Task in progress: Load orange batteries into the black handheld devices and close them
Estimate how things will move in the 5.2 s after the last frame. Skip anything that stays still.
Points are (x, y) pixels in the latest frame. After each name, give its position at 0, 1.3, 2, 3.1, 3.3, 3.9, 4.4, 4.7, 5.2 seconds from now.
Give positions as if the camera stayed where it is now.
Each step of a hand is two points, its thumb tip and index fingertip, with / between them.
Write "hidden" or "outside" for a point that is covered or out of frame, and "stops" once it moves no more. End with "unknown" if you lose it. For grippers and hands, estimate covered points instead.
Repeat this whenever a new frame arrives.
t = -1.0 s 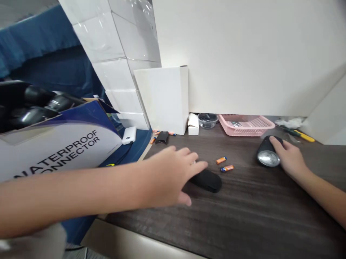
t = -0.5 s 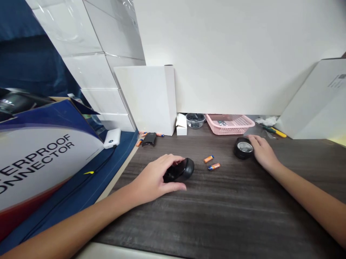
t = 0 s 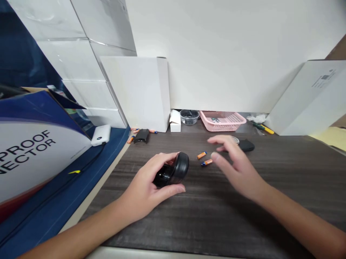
black lint remover: (172, 170) (182, 180) (181, 173) (182, 172) (183, 174) (181, 167) stops
black battery cover: hidden hidden hidden (199, 177) (200, 179) (197, 169) (197, 167) stops
left hand: (183, 187)/(180, 156) (171, 176)/(174, 156) (177, 189)/(163, 148) (177, 185)/(172, 168) (176, 181)/(173, 168) (173, 174)/(175, 169) (180, 187)/(176, 160) (181, 188)/(174, 157) (180, 185)/(174, 155)
right hand: (213, 154)/(210, 143) (198, 192)/(198, 182) (198, 185)/(200, 171) (204, 163)/(200, 190) (206, 165)/(199, 194) (207, 167)/(190, 185) (207, 162)/(195, 184) (201, 169)/(197, 179) (200, 170)/(195, 176)

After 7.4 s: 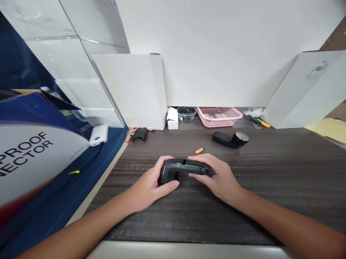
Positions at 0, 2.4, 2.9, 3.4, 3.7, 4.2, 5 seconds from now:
black lint remover: (183, 168) (175, 161) (179, 167) (178, 155) (178, 156) (165, 144) (170, 153)
black battery cover: (197, 167) (187, 158) (194, 173) (189, 170) (182, 174) (186, 166) (187, 175)
left hand: (178, 181)/(175, 162) (172, 169)/(171, 158) (175, 172)/(170, 151) (177, 166)/(182, 164) (178, 156)/(187, 153) (164, 143)/(172, 143) (167, 145)/(178, 152)

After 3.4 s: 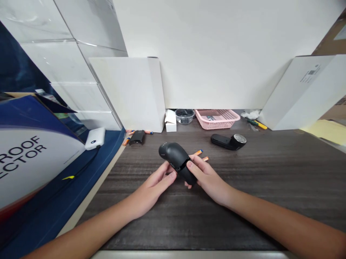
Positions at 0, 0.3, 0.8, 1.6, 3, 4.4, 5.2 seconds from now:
black lint remover: (176, 159) (176, 160) (163, 148) (168, 157) (170, 160) (178, 160) (180, 162)
black battery cover: (188, 174) (181, 179) (185, 170) (187, 181) stops
orange battery: (205, 159) (205, 159) (205, 159) (198, 160) (173, 172) (181, 170) (183, 172)
orange battery: (198, 153) (198, 153) (198, 153) hidden (197, 155) (179, 178) (178, 173)
left hand: (175, 170)/(181, 167) (177, 160)/(185, 156) (162, 147)/(170, 147) (165, 149)/(176, 155) (178, 160)/(179, 165) (186, 173)/(183, 170) (187, 175)/(186, 171)
right hand: (185, 163)/(182, 167) (180, 176)/(180, 168) (186, 180)/(185, 175) (198, 161)/(195, 160) (198, 156)/(198, 157) (183, 185)/(186, 181) (183, 188)/(192, 184)

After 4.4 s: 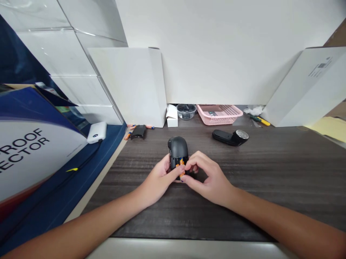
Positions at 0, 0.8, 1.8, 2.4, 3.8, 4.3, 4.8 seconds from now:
black lint remover: (178, 154) (181, 156) (184, 156) (193, 155) (188, 161) (188, 159) (198, 165)
round metal mesh cap: hidden hidden hidden (194, 143) (196, 158) (196, 152) (192, 146)
left hand: (187, 166)/(184, 164) (188, 169)/(186, 164) (189, 170)/(189, 168) (182, 172)/(188, 154) (169, 168)/(183, 148) (171, 169)/(183, 151) (185, 174)/(183, 150)
right hand: (183, 178)/(186, 174) (183, 181)/(192, 178) (182, 180)/(199, 172) (186, 163)/(191, 151) (190, 178)/(194, 147) (189, 174)/(193, 149) (201, 157)/(194, 148)

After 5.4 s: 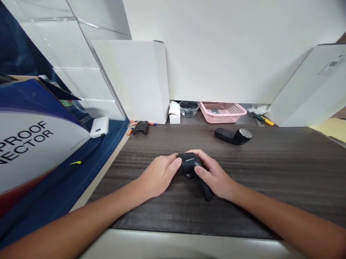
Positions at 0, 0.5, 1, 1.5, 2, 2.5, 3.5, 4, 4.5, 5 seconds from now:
black lint remover: (195, 169) (202, 171) (201, 171) (200, 172) (193, 165) (213, 167) (207, 163) (213, 165) (217, 163) (216, 162)
round metal mesh cap: (179, 161) (184, 159) (184, 160) (181, 161) (175, 161) (175, 161) (175, 153) (174, 152) (167, 161) (169, 156)
left hand: (184, 161)/(178, 170) (187, 165)/(178, 161) (180, 154)/(175, 170) (191, 168)/(177, 167) (177, 147)/(173, 178) (173, 149)/(179, 175) (171, 154)/(180, 159) (168, 152)/(182, 155) (168, 147)/(179, 157) (169, 141)/(181, 157)
right hand: (193, 166)/(186, 158) (198, 158)/(189, 159) (199, 158)/(188, 158) (198, 162)/(188, 157) (195, 170)/(192, 149) (211, 148)/(203, 168) (213, 143)/(196, 154) (210, 145)/(193, 155) (211, 147)/(192, 155) (212, 144)/(198, 157)

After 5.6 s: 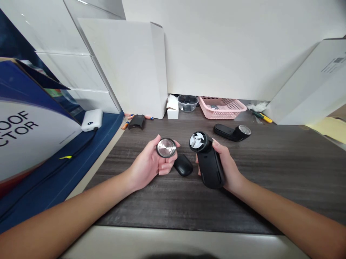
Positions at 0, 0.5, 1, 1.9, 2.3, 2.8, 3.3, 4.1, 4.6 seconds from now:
black lint remover: (208, 160) (205, 160) (197, 159) (195, 156) (195, 155) (194, 158) (195, 156) stops
round metal mesh cap: (167, 147) (177, 152) (181, 154) (180, 159) (178, 157) (178, 160) (180, 158) (179, 154) (181, 156)
left hand: (164, 137)/(178, 147) (180, 155)/(177, 148) (184, 155)/(180, 152) (182, 152)/(185, 163) (185, 158)/(179, 161) (179, 150)/(185, 164) (181, 150)/(187, 162) (188, 162)/(187, 159) (181, 150)/(189, 163)
right hand: (210, 140)/(201, 152) (207, 143)/(200, 146) (197, 162)/(197, 148) (195, 163)/(192, 143) (196, 164)/(193, 142) (194, 169)/(192, 144) (194, 165)/(193, 143) stops

